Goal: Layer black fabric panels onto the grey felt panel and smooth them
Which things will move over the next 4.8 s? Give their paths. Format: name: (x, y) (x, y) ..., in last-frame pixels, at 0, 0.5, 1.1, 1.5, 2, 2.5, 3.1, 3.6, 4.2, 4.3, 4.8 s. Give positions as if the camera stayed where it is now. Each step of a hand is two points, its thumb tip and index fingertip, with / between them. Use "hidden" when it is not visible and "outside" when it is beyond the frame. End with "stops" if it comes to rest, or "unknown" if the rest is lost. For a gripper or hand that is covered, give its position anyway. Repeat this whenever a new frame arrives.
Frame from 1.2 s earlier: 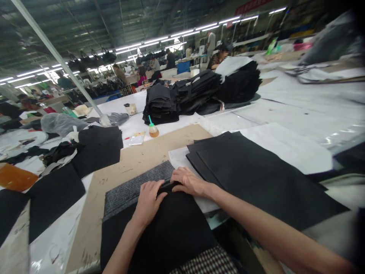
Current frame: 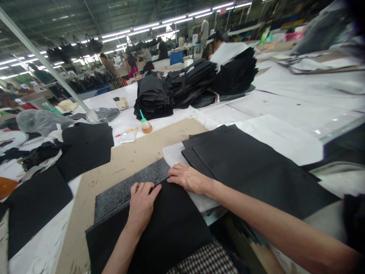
black fabric panel: (154, 232) (153, 236) (154, 239) (150, 238) (149, 240) (149, 238) (149, 240) (150, 240) (153, 242) (151, 240) (154, 245)
left hand: (153, 191)/(161, 186) (153, 192)/(160, 186) (130, 207)/(140, 199) (129, 210)/(137, 200) (107, 225)/(118, 214) (97, 229)/(105, 219) (91, 240)/(100, 225) (82, 243)/(94, 229) (88, 243)/(95, 229) (100, 238)/(102, 226) (103, 236)/(102, 237)
right hand: (172, 182)/(170, 183) (169, 187)/(163, 185) (165, 195)/(153, 191) (147, 206)/(139, 202) (145, 207)/(130, 204) (122, 221)/(112, 215) (108, 232)/(101, 227) (104, 235)/(91, 231) (109, 235)/(101, 230) (120, 227)/(114, 222) (161, 197)/(161, 192)

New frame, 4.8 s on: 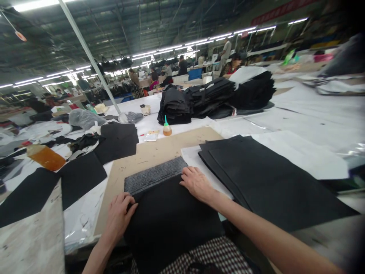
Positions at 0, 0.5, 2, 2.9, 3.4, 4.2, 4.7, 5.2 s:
black fabric panel: (173, 221) (184, 209) (264, 180) stops
black fabric panel: hidden hidden (176, 204) (175, 206) (173, 209) (168, 211) stops
left hand: (136, 204)/(134, 205) (131, 195)/(130, 187) (176, 175)/(177, 171) (176, 178)/(181, 174) (159, 183)/(163, 180) (150, 188)/(156, 182) (134, 196)/(140, 192) (131, 197)/(137, 191)
right hand: (181, 183)/(181, 180) (199, 165)/(197, 169) (188, 169)/(185, 167) (192, 171)/(190, 172) (184, 181)/(174, 174) (164, 187)/(157, 182) (163, 188)/(152, 183) (145, 195)/(140, 191)

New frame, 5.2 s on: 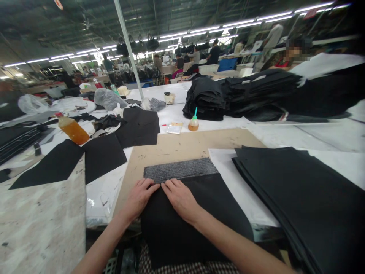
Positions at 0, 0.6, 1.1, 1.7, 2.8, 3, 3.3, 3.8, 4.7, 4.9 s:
black fabric panel: (192, 219) (193, 218) (196, 221) (202, 225) (201, 215) (202, 214) (203, 212) (200, 215) (202, 221) (201, 218)
left hand: (153, 191)/(160, 185) (142, 194)/(151, 187) (155, 192)/(159, 186) (162, 192)/(161, 188) (198, 177)/(201, 174) (203, 176)/(204, 170) (201, 172)/(205, 167) (201, 181)/(200, 176) (189, 186)/(189, 182) (188, 185)/(187, 182)
right hand: (168, 192)/(162, 186) (167, 192)/(156, 185) (169, 193)/(163, 187) (228, 182)/(219, 181) (217, 204)/(206, 196) (217, 205)/(206, 196) (217, 205)/(206, 196) (217, 205)/(206, 197) (218, 184)/(210, 177) (219, 185)/(210, 176)

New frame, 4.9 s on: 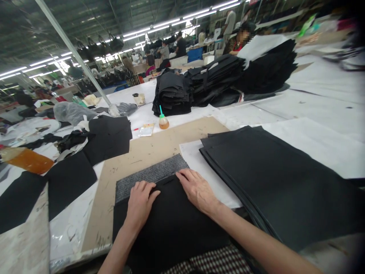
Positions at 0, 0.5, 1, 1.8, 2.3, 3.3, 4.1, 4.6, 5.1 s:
black fabric panel: (170, 223) (170, 223) (168, 223) (168, 223) (167, 224) (166, 232) (279, 172) (289, 183) (289, 183)
left hand: (157, 191)/(156, 187) (159, 188)/(158, 180) (158, 189)/(157, 178) (149, 188)/(151, 185) (149, 188)/(151, 187) (151, 195)/(151, 192) (161, 188)/(162, 183) (170, 182)/(170, 183) (171, 193)/(175, 196)
right hand: (185, 182)/(176, 175) (183, 183)/(174, 176) (162, 183)/(162, 185) (183, 183)/(173, 179) (182, 185)/(172, 179) (167, 190)/(163, 183) (301, 143)/(299, 148) (240, 162)/(230, 154) (183, 188)/(181, 175)

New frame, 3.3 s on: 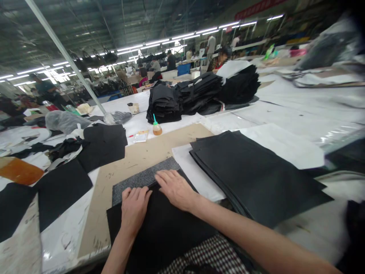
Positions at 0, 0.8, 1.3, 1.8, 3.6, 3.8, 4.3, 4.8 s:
black fabric panel: (163, 225) (253, 167) (257, 173) stops
black fabric panel: hidden (165, 220) (165, 220) (166, 221) (164, 219) (171, 228) (176, 239) (172, 234)
grey felt panel: (145, 178) (145, 178) (145, 178) (145, 178) (146, 182) (152, 186) (146, 202) (144, 201)
left hand: (148, 193)/(148, 191) (157, 186)/(158, 182) (165, 182)/(165, 182) (166, 190)/(169, 192) unknown
right hand: (163, 187)/(158, 181) (265, 143)/(264, 147) (221, 159)/(214, 153) (176, 185)/(175, 174) (178, 190)/(177, 188) (186, 200)/(181, 195) (187, 208)/(185, 207) (187, 203)/(177, 184)

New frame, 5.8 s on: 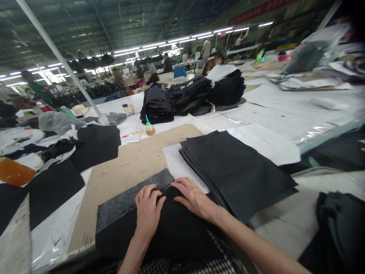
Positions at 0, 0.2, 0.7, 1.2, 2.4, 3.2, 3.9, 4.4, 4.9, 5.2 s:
black fabric panel: (160, 228) (167, 228) (165, 222) (159, 229) (162, 226) (157, 229) (154, 230) (146, 231) (145, 234) (146, 234)
left hand: (161, 198)/(161, 197) (163, 203)/(164, 206) unknown
right hand: (176, 198)/(171, 186) (176, 199)/(164, 187) (173, 201)/(170, 194) (173, 200)/(172, 197) (175, 188)/(172, 190) (171, 201)/(158, 194) (159, 205)/(151, 199) (155, 209)/(138, 203) (147, 213)/(136, 208) (148, 214)/(136, 208)

